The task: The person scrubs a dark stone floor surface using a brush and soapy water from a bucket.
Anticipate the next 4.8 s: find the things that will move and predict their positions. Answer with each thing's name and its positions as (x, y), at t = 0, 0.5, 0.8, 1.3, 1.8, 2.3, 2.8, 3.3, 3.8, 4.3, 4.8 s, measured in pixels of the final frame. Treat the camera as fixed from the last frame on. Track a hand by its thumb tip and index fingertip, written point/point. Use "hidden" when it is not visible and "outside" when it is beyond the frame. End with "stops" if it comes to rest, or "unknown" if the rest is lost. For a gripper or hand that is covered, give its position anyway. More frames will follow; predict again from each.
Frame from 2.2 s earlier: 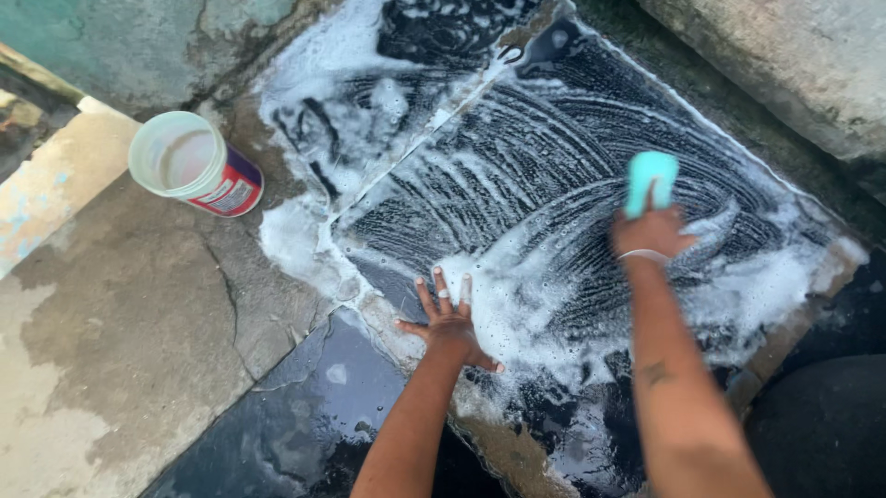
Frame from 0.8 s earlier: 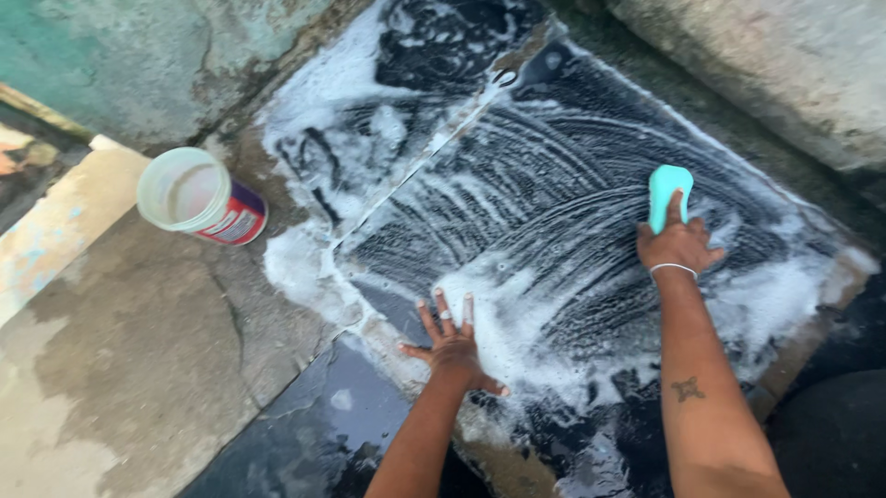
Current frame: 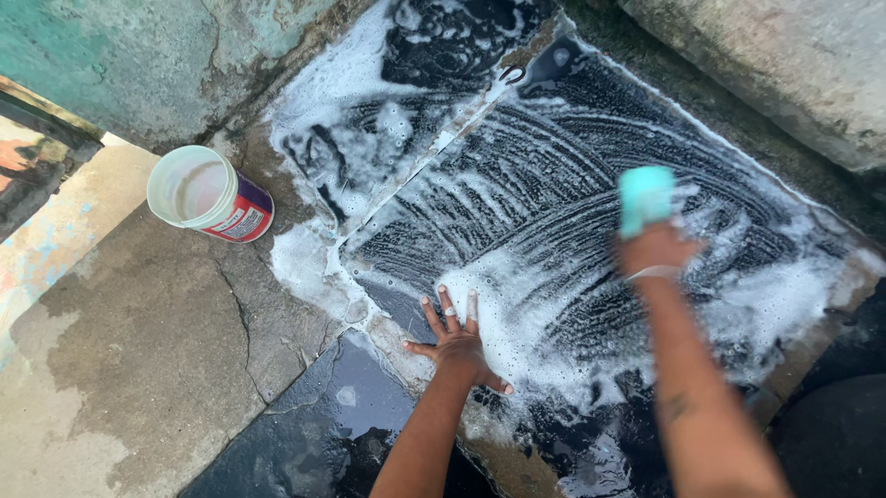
turquoise scrub brush: (644, 205) (639, 183) (585, 233) (757, 222) (558, 300) (582, 302) (754, 239) (554, 267) (588, 272) (733, 235) (608, 254)
left hand: (509, 391)/(467, 292) (514, 393)/(470, 293) (511, 391)/(466, 292) (513, 394)/(468, 294) (512, 391)/(470, 291) (508, 389)/(469, 294) (509, 388)/(465, 290) (510, 381)/(463, 285) (511, 378)/(465, 284) (508, 377)/(465, 280) (507, 375)/(468, 273)
right hand: (619, 226)/(649, 221) (620, 216)/(652, 193) (564, 275)/(604, 250) (706, 248)/(753, 221) (549, 337)/(576, 310) (556, 336)/(599, 310) (703, 259)/(757, 233) (543, 305)/(576, 277) (568, 313)/(610, 291) (687, 257)/(737, 227) (596, 293)/(617, 269)

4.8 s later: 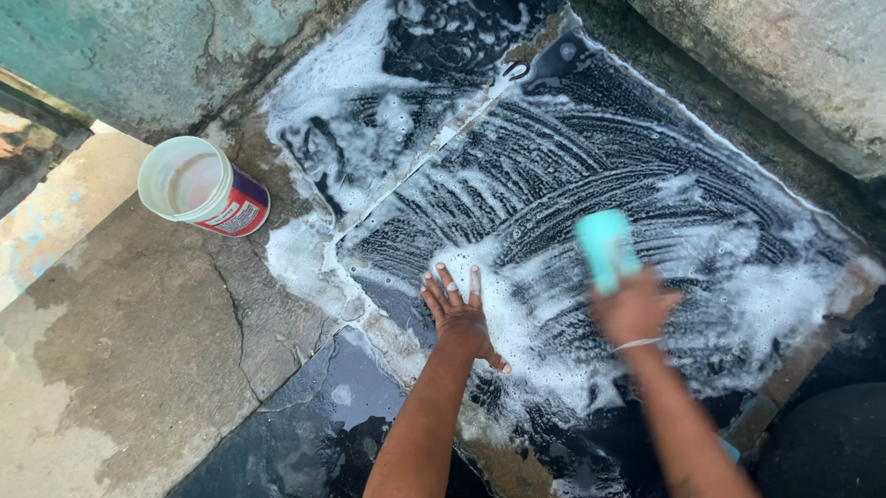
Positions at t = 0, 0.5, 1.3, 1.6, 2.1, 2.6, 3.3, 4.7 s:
turquoise scrub brush: (609, 252) (539, 297) (516, 283) (712, 230) (515, 271) (690, 236) (845, 252) (557, 284)
right hand: (596, 291)/(618, 267) (533, 335)/(555, 301) (520, 320)/(537, 281) (673, 262)/(721, 242) (516, 309)/(535, 273) (653, 263)/(704, 253) (791, 256)/(863, 248) (631, 297)/(654, 270)

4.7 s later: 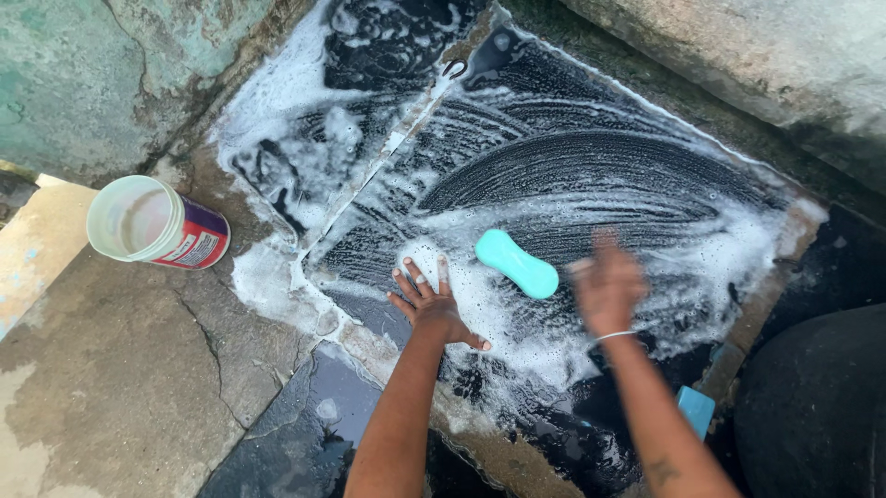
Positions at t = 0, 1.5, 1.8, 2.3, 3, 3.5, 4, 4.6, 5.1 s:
turquoise scrub brush: (516, 264) (688, 152) (592, 101) (680, 149) (553, 266) (401, 153) (432, 137) (515, 162) (655, 220)
left hand: (486, 346)/(436, 257) (668, 162)/(657, 138) (588, 126)/(576, 105) (655, 149)/(648, 135) (539, 270)/(543, 251) (416, 167)/(389, 157) (446, 147)/(422, 136) (515, 175)/(491, 173) (626, 218)/(630, 202)
right hand: (586, 266)/(605, 238) (639, 246)/(683, 238) (642, 245)/(683, 238) (641, 245)/(682, 239) (643, 247)/(678, 245) (637, 244)/(674, 245) stops

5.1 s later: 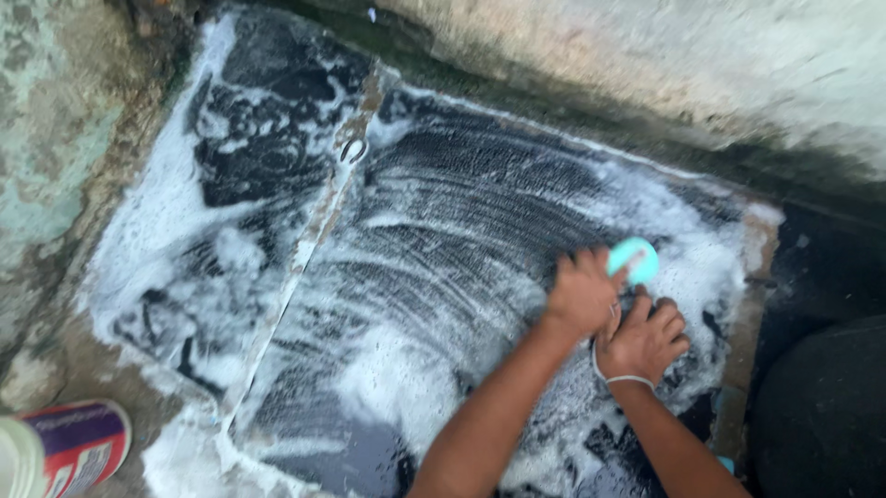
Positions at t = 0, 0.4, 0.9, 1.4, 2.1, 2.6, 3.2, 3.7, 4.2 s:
turquoise scrub brush: (619, 268) (359, 208) (387, 244) (510, 405) (522, 470) (346, 343) (383, 265) (415, 262) (568, 414)
left hand: (590, 275)/(588, 256) (384, 212)/(348, 201) (393, 258)/(374, 264) (493, 404)/(479, 378) (489, 444)/(482, 412) (357, 369)/(327, 347) (404, 283)/(370, 259) (435, 281)/(407, 262) (556, 410)/(541, 381)
right hand: (613, 306)/(642, 289) (615, 307)/(645, 289) (612, 305)/(643, 291) (611, 301)/(641, 296) (623, 397)/(659, 383) (624, 391)/(660, 379) (635, 397)/(668, 382) (649, 402)/(679, 387) (654, 401)/(679, 382)

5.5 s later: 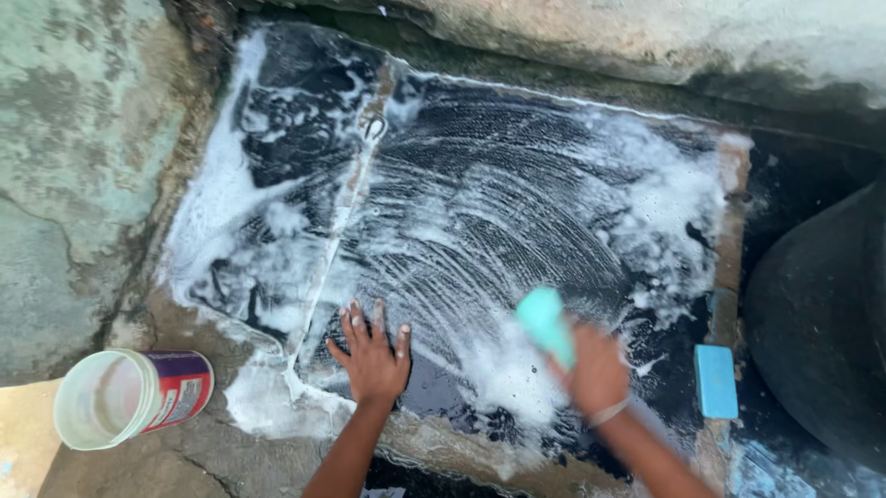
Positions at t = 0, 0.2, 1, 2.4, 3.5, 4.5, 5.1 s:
turquoise scrub brush: (551, 329) (488, 418) (487, 337) (470, 265) (514, 215) (658, 147) (426, 213)
left hand: (404, 328)/(376, 302) (402, 327)/(375, 300) (407, 325)/(378, 298) (405, 332)/(376, 301) (393, 321)/(348, 299) stops
right hand: (546, 361)/(560, 338) (501, 422)/(503, 396) (491, 349)/(516, 335) (467, 284)/(486, 276) (511, 233)/(524, 232) (621, 163)/(651, 137) (428, 230)/(445, 216)

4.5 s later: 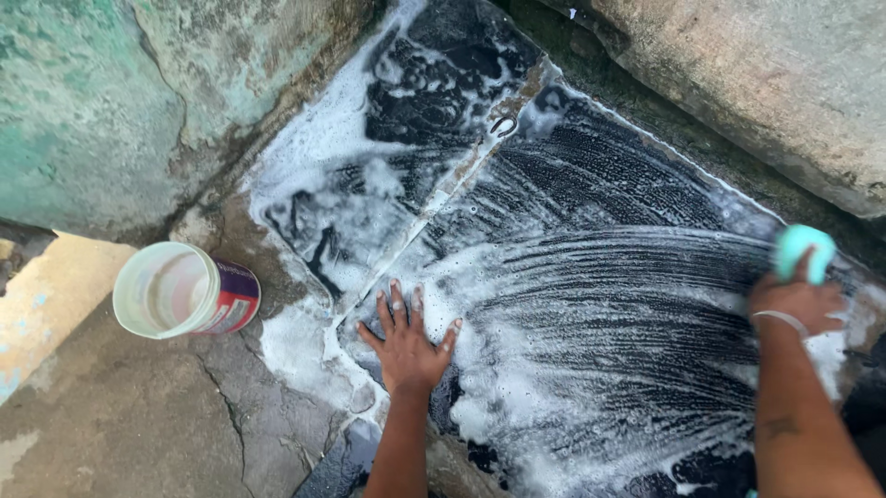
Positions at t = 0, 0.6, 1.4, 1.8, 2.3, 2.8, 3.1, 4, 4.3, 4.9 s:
turquoise scrub brush: (800, 263) (524, 233) (402, 226) (726, 209) (494, 330) (515, 389) (439, 271) (609, 300) (666, 368) (629, 262)
left hand: (457, 323)/(418, 287) (456, 325)/(415, 286) (452, 322)/(412, 287) (449, 320)/(413, 283) (424, 362)/(398, 318) (426, 443)/(356, 357) stops
right hand: (748, 262)/(794, 248) (521, 252)/(541, 243) (413, 235)/(430, 232) (687, 224)/(721, 193) (485, 368)/(499, 338) (493, 418)/(511, 386) (434, 312)/(450, 294) (585, 325)/(617, 304) (628, 377)/(665, 361) (599, 291)/(623, 282)

